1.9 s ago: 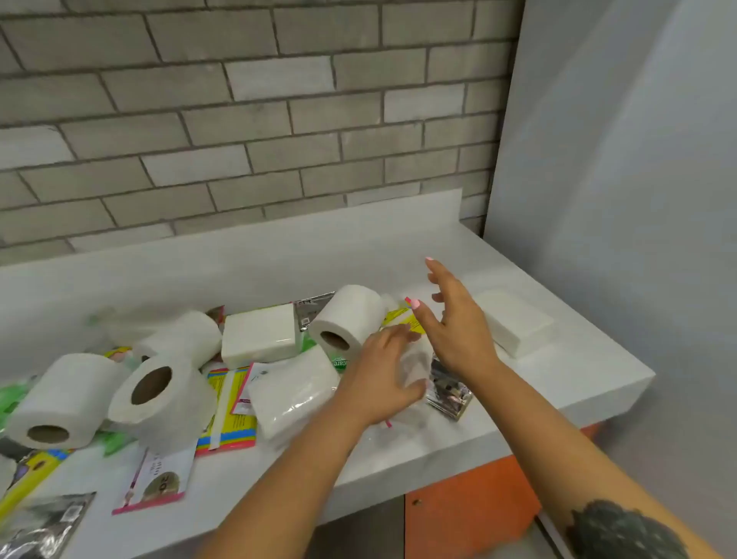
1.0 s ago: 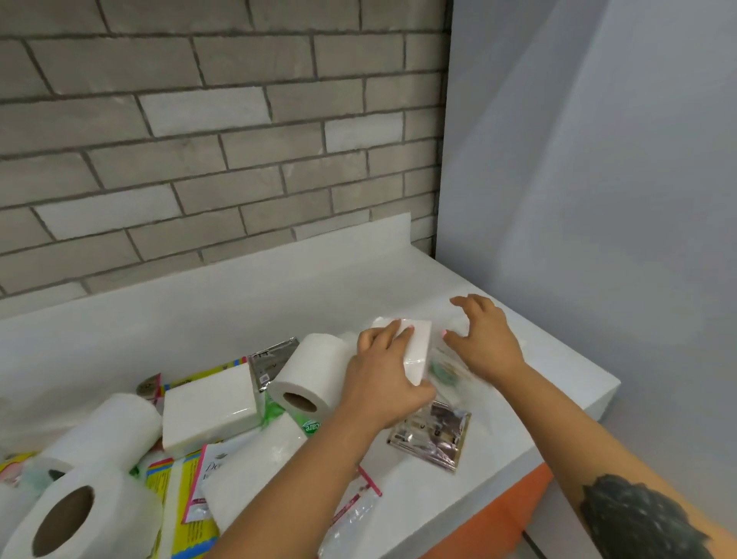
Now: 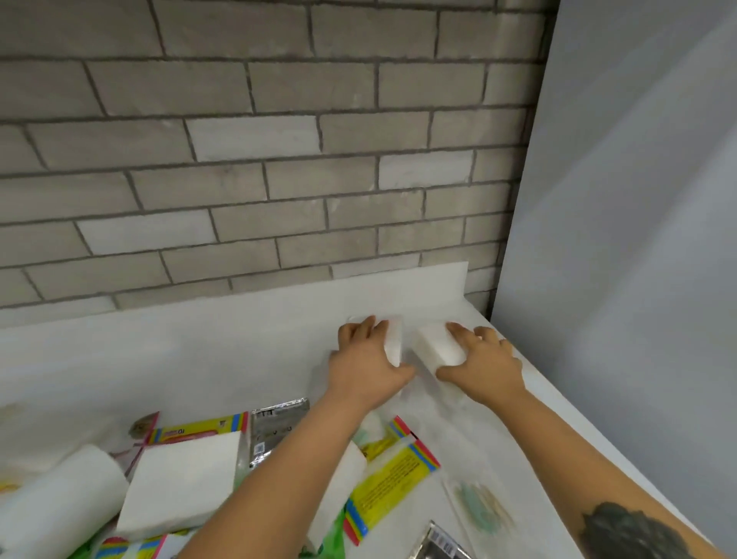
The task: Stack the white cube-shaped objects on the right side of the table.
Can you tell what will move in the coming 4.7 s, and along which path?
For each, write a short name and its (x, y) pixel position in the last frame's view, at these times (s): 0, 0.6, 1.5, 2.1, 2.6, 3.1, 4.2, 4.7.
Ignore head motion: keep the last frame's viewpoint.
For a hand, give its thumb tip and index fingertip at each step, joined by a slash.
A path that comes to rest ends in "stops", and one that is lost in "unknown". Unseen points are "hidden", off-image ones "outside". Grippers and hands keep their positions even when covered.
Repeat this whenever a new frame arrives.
white wrapped tissue pack: (380, 342) (337, 331) (336, 333) (339, 326) (334, 324) (334, 331) stops
white wrapped tissue pack: (443, 349) (383, 322) (374, 323) (374, 317) (372, 317) (370, 327) stops
left hand: (410, 363)/(387, 317) (360, 334)/(341, 308) (340, 353)/(330, 319) (345, 343)/(333, 314) (340, 313)/(321, 295) (296, 337)/(295, 321) outside/(247, 517) outside/(204, 478)
right hand: (439, 367)/(451, 319) (372, 334)/(387, 306) (383, 345)/(380, 316) (378, 334)/(375, 309) (371, 331)/(378, 296) (355, 344)/(370, 300) (239, 454)/(262, 397) (221, 436)/(238, 392)

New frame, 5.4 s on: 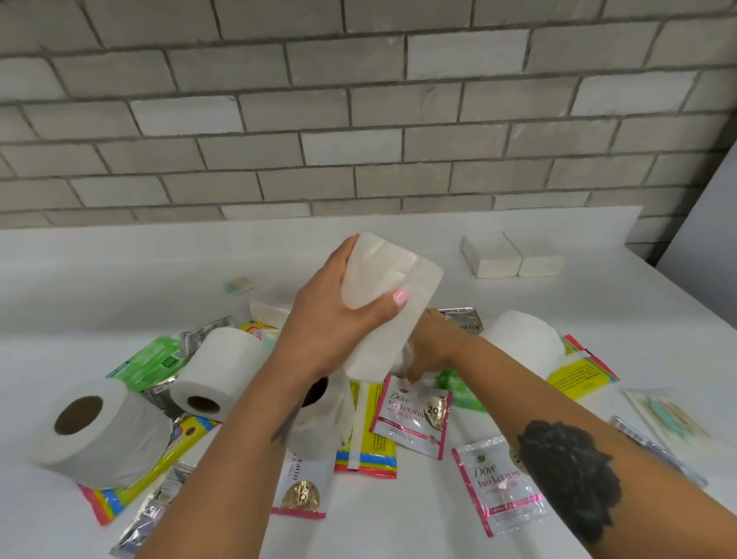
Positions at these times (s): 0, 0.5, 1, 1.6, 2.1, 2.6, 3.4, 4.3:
white wrapped tissue pack: (385, 305) (387, 306) (400, 280) (466, 229) (491, 212) (490, 232) (480, 247) (487, 243)
white wrapped tissue pack: hidden hidden hidden (506, 227) (549, 213) (534, 233) (537, 243) (531, 239)
left hand: (404, 297)/(374, 230) (407, 296)/(369, 231) (422, 263)/(383, 203) (495, 197)/(466, 175) (516, 183)/(493, 178) (518, 205)/(481, 205) (513, 204)/(467, 206) (506, 249)/(482, 222)
right hand: (399, 388)/(388, 319) (403, 370)/(390, 317) (402, 314)/(407, 254) (498, 259)/(512, 196) (547, 228)/(575, 185) (533, 238)/(557, 207) (543, 224)/(561, 208) (540, 250)/(542, 224)

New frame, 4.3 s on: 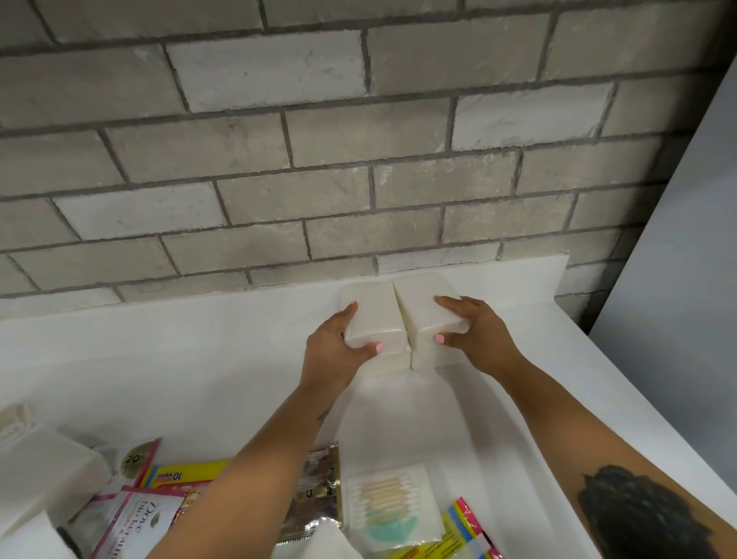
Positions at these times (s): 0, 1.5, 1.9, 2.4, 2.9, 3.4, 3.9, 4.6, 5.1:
white wrapped tissue pack: (430, 311) (425, 314) (423, 319) (420, 325) stops
white wrapped tissue pack: (46, 478) (46, 478) (46, 478) (46, 478) (46, 478) (66, 482) (79, 473) (54, 447) (166, 375)
left hand: (382, 344)/(353, 301) (359, 321)/(329, 282) (262, 335)/(238, 294) (47, 375)/(17, 324) outside (36, 466)/(31, 471) (42, 458)/(18, 472) (34, 434)/(22, 431) (127, 368)/(128, 327)
right hand: (434, 337)/(436, 297) (412, 319)/(449, 260) (346, 331)/(386, 256) (159, 364)/(203, 266) (16, 444)/(73, 350) (39, 461)/(91, 375) (46, 465)/(100, 381) (58, 451)/(115, 370) (143, 387)/(181, 341)

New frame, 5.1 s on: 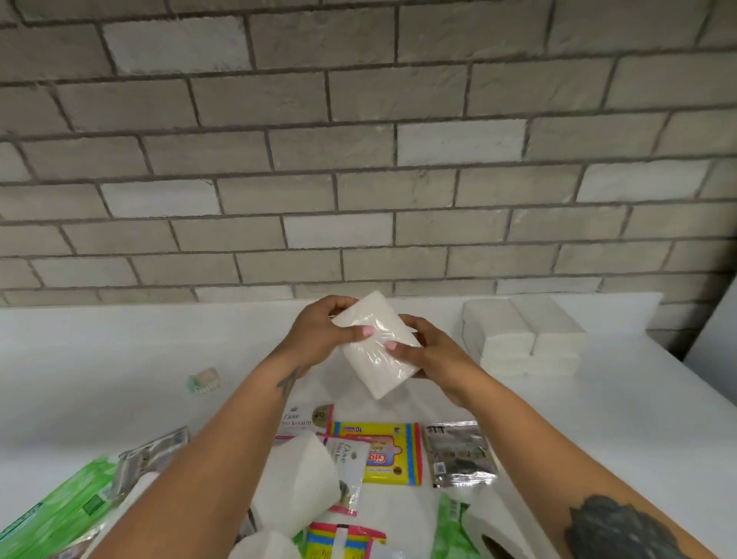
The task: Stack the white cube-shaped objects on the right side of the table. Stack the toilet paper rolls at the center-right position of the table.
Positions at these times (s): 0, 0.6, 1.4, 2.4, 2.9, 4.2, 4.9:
white wrapped tissue pack: (379, 343) (523, 304) (532, 307) (520, 302) stops
white toilet paper roll: (503, 524) (503, 524) (503, 524) (503, 524) (503, 524) (533, 537) (517, 491)
left hand: (371, 331)/(361, 306) (527, 313)/(497, 268) (529, 325)/(531, 294) (520, 338)/(518, 281) (522, 326)/(501, 275) (578, 495)/(515, 449) (548, 518)/(482, 406)
right hand: (382, 345)/(390, 320) (535, 296)/(535, 289) (550, 298)/(541, 288) (545, 333)/(538, 291) (543, 329)/(553, 281) (570, 480)/(573, 468) (516, 447)/(554, 424)

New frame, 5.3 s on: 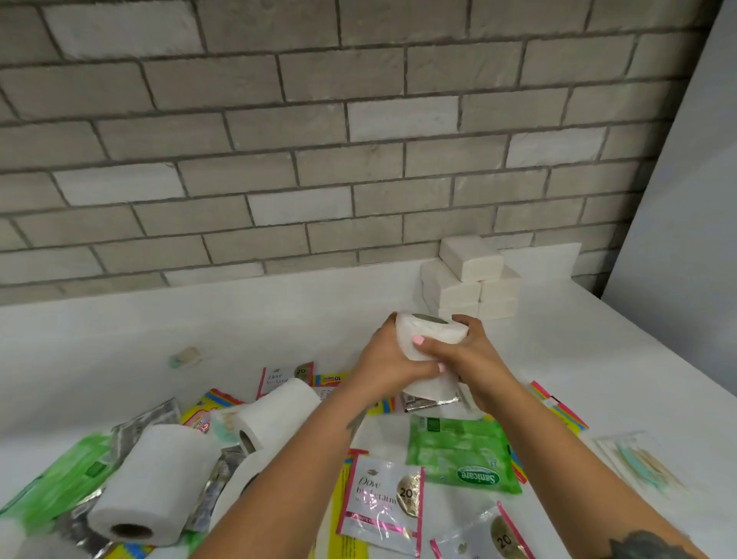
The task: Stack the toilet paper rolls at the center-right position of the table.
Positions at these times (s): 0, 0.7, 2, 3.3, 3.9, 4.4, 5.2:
white toilet paper roll: (431, 353) (400, 317) (400, 293) stops
white toilet paper roll: (278, 417) (278, 417) hidden (288, 402) (263, 359) (278, 338) (338, 302)
white toilet paper roll: (242, 490) (242, 490) (242, 490) (242, 490) (252, 514) (293, 443) (393, 316)
left hand: (446, 369)/(423, 330) (416, 324)/(394, 304) (397, 300)/(366, 273) (309, 419)/(279, 342) (289, 361)/(236, 299) (304, 337)/(250, 286) (355, 299)/(319, 273)
right hand: (413, 344)/(443, 320) (396, 321)/(423, 296) (387, 294)/(400, 274) (330, 352)/(337, 322) outside/(214, 455) (287, 464)/(267, 385) (379, 325)/(392, 281)

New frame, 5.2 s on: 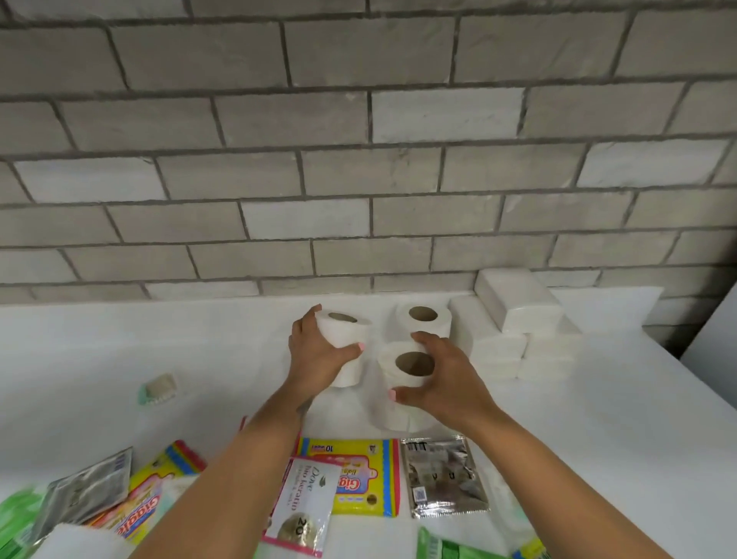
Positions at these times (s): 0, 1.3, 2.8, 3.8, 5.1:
white toilet paper roll: (340, 347) (369, 333) stops
white toilet paper roll: (408, 384) (413, 365) (419, 370) (419, 370) hidden
white toilet paper roll: (81, 544) (81, 544) (81, 544) outside outside
left hand: (362, 345)/(320, 305) (391, 342)/(345, 310) (261, 380)/(221, 337) outside/(58, 501) outside
right hand: (388, 391)/(411, 329) (394, 371)/(413, 325) (307, 408)/(343, 341) (162, 510)/(216, 409) outside

